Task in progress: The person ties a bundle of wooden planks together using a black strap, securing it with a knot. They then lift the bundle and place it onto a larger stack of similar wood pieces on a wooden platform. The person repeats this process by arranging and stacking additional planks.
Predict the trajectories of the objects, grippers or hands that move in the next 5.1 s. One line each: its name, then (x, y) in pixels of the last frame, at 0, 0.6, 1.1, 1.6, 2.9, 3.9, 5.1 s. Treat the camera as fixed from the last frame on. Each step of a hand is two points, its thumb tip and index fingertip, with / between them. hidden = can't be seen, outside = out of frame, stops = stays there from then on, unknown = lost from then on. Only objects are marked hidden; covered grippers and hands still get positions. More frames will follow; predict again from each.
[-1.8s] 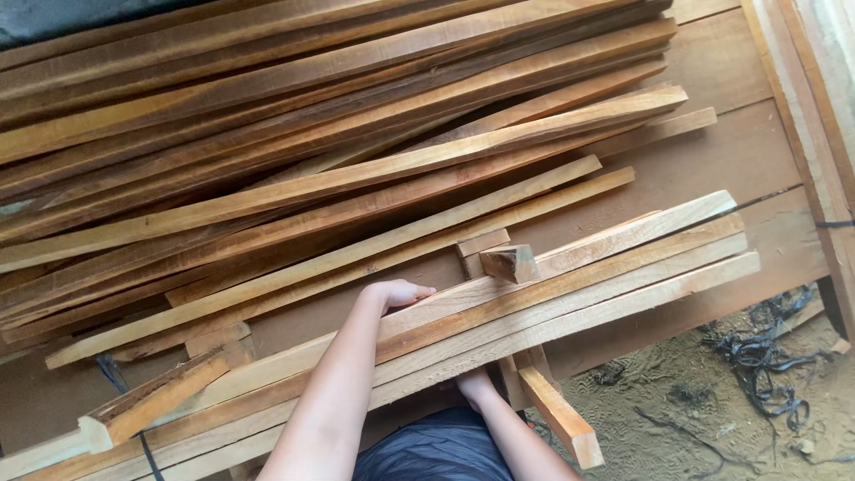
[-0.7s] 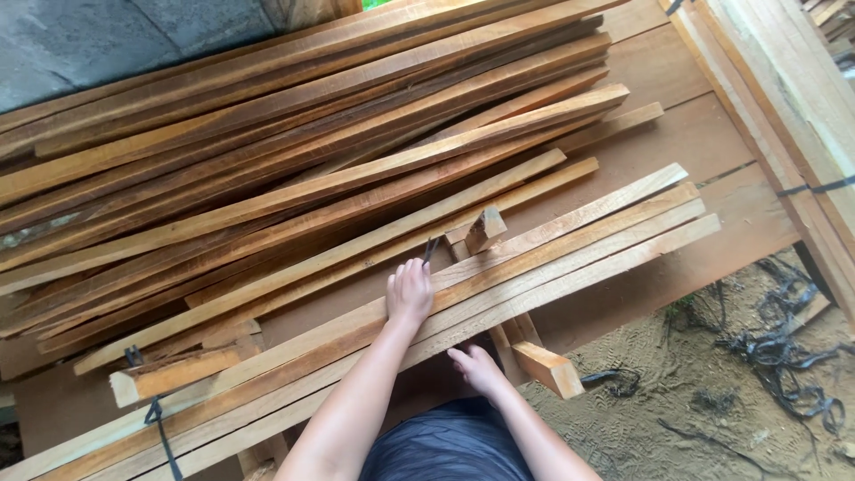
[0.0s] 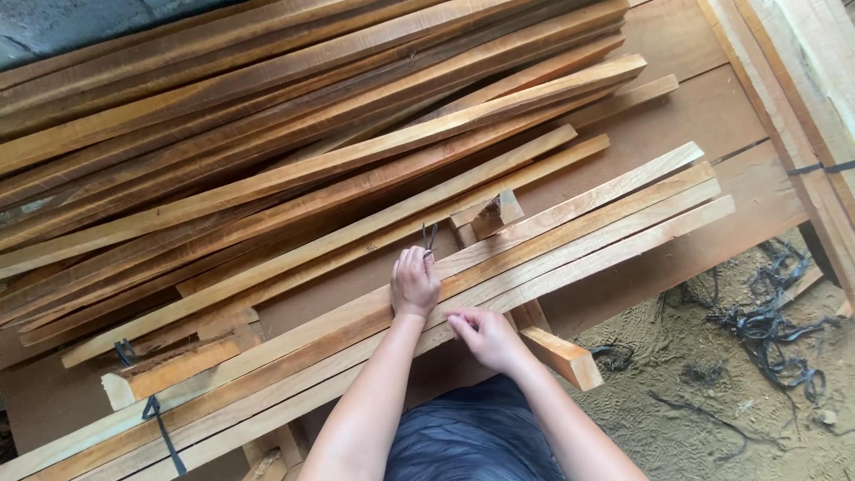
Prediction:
black strap: (429, 243) (458, 300) (445, 247) (439, 245) (425, 251) (437, 281) (433, 251)
left hand: (427, 254)/(427, 261) (418, 238)/(426, 252) (436, 248)/(439, 253) (439, 253)/(439, 257) (433, 255)/(437, 256) (428, 253)/(430, 261) (428, 235)/(435, 247)
right hand: (450, 322)/(449, 329) (466, 282)/(450, 295) (436, 269)/(440, 256) (437, 263)/(440, 262) (438, 263)/(444, 254) (432, 279)/(435, 286) (438, 262)/(435, 265)

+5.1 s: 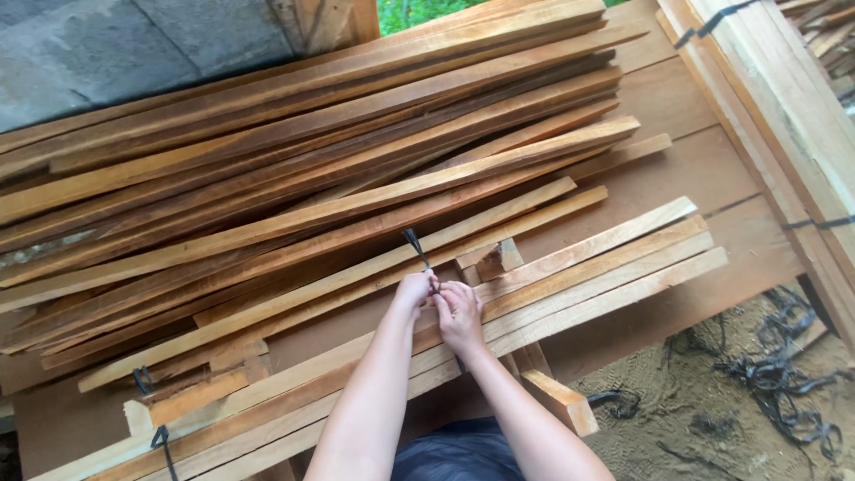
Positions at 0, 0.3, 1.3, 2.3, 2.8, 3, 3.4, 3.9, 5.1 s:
black strap: (434, 285) (432, 299) (433, 302) (431, 297) (429, 304) (428, 305) (426, 310) (428, 298) (430, 294)
left hand: (430, 269)/(437, 280) (424, 273)/(429, 281) (435, 267)/(440, 283) (424, 263)/(431, 272) (444, 382)/(413, 304) (434, 378)/(416, 305) (435, 380)/(411, 305) (435, 292)/(432, 298) (420, 264)/(428, 269)
right hand: (438, 296)/(434, 298) (439, 318)/(437, 317) (436, 311)/(434, 304) (432, 315)/(431, 310) (431, 319)/(430, 313) (430, 315)/(430, 309) (430, 321)/(428, 315) (428, 321)/(428, 315) (428, 302)/(422, 298)

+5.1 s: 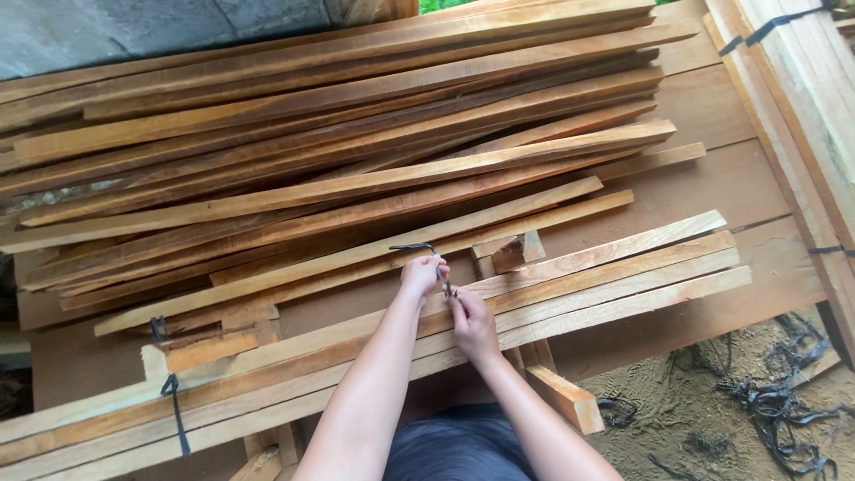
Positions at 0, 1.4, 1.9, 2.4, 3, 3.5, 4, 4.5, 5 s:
black strap: (448, 289) (457, 307) (459, 309) (459, 306) (457, 313) (458, 308) (453, 312) (453, 308) (451, 297)
left hand: (438, 257)/(445, 263) (436, 285)/(439, 282) (438, 282)/(443, 280) (444, 279)/(445, 278) (443, 283)/(446, 284) (448, 284)/(450, 287) (442, 294)/(442, 296) (441, 289)/(442, 289) (440, 279)/(440, 275)
right hand: (448, 298)/(441, 292) (447, 278)/(442, 279) (449, 273)/(442, 278) (445, 276)/(447, 276) (451, 284)/(454, 285) (452, 288)/(458, 287) (457, 322)/(463, 328) (457, 318)/(465, 323) (443, 275)/(448, 275)

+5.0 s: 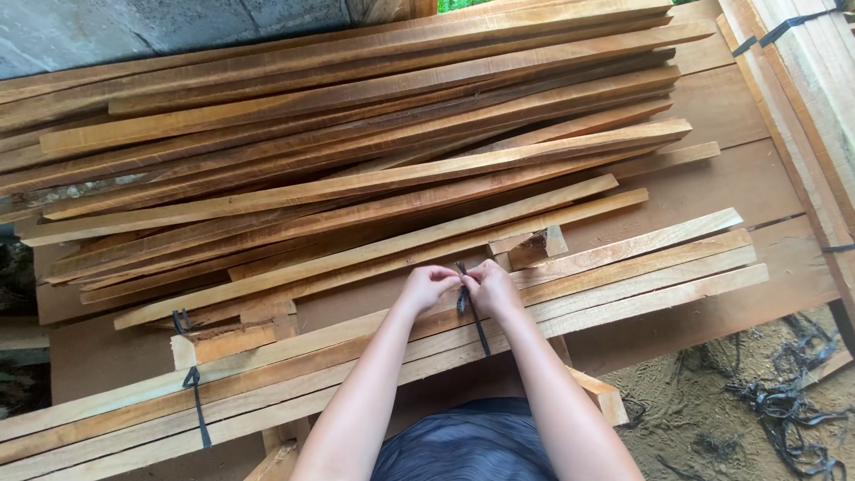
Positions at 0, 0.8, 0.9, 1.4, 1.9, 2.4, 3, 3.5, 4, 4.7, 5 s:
left hand: (458, 280)/(458, 277) (468, 288)/(464, 291) (470, 289)/(466, 289) (463, 281)/(462, 281) (465, 287)/(461, 291) (466, 283)/(463, 282) (428, 397)/(401, 333) (402, 393)/(403, 334) (390, 389)/(406, 334) (366, 404)/(361, 337) (365, 402)/(362, 338)
right hand: (463, 277)/(467, 277) (454, 258)/(455, 268) (454, 259)/(455, 269) (457, 266)/(458, 273) (454, 255)/(456, 267) (454, 243)/(455, 248) (446, 355)/(472, 302) (465, 378)/(466, 317) (462, 379)/(469, 319) (455, 376)/(466, 313) (456, 382)/(445, 311)

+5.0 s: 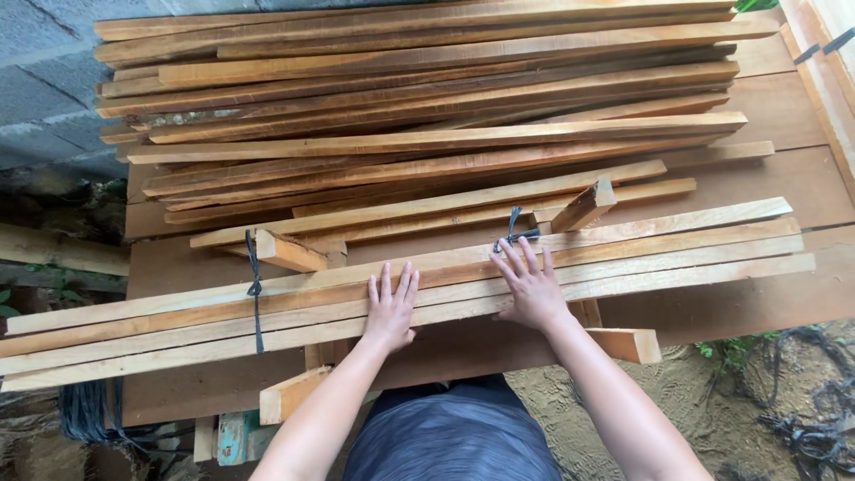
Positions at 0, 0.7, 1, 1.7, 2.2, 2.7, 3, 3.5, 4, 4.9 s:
bundle of wooden planks: (394, 297) (394, 297) (394, 297) (413, 307) (402, 307) (401, 316) (395, 315) (393, 331) (412, 342) (390, 338)
black strap: (512, 239) (512, 239) (512, 239) (512, 239) (547, 289) (548, 312) (543, 313) (541, 320) (548, 330) (541, 323)
left hand: (412, 335)/(416, 273) (422, 340)/(419, 278) (419, 342)/(420, 281) (427, 338)/(435, 294) (449, 352)/(428, 313) (424, 339)/(414, 293) (421, 335)/(412, 296) (526, 270)/(513, 273) (597, 286)/(576, 295) (420, 350)/(432, 360)
right hand: (500, 321)/(497, 254) (498, 241)/(510, 250) (491, 240)/(506, 217) (441, 296)/(459, 270) (442, 318)/(465, 266) (457, 335)/(457, 286) (453, 331)/(455, 290) (551, 345)/(541, 351) (603, 305)/(569, 303) (460, 355)/(454, 360)

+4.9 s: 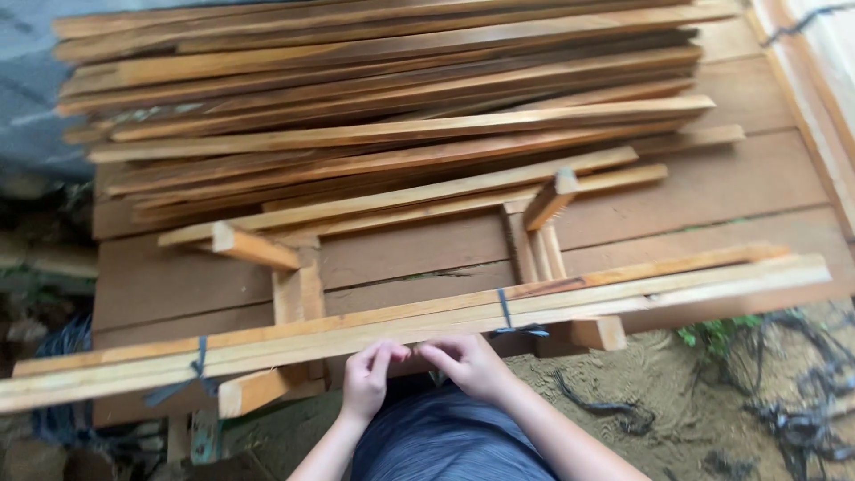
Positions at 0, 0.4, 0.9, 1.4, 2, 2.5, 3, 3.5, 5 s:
bundle of wooden planks: (358, 334) (377, 336) (378, 334) (385, 334) (381, 336) (384, 332) (371, 320) (379, 327) (380, 322)
black strap: (509, 321) (528, 334) (522, 328) (526, 333) (526, 344) (535, 342) (521, 332) (512, 302) (512, 305)
left hand: (389, 347)/(401, 356) (311, 338)/(349, 328) (332, 337)/(370, 332) (336, 338)/(364, 332) (325, 338)/(350, 337) (339, 317)/(365, 327) (347, 313)/(365, 323) (353, 336)/(372, 327) (496, 343)/(472, 279)
right hand: (424, 353)/(420, 357) (312, 322)/(339, 308) (305, 326)/(332, 334) (315, 322)/(343, 326) (410, 295)/(433, 302) (404, 302)/(425, 322) (392, 286)/(428, 292) (396, 310)/(431, 294) (529, 336)/(512, 349)

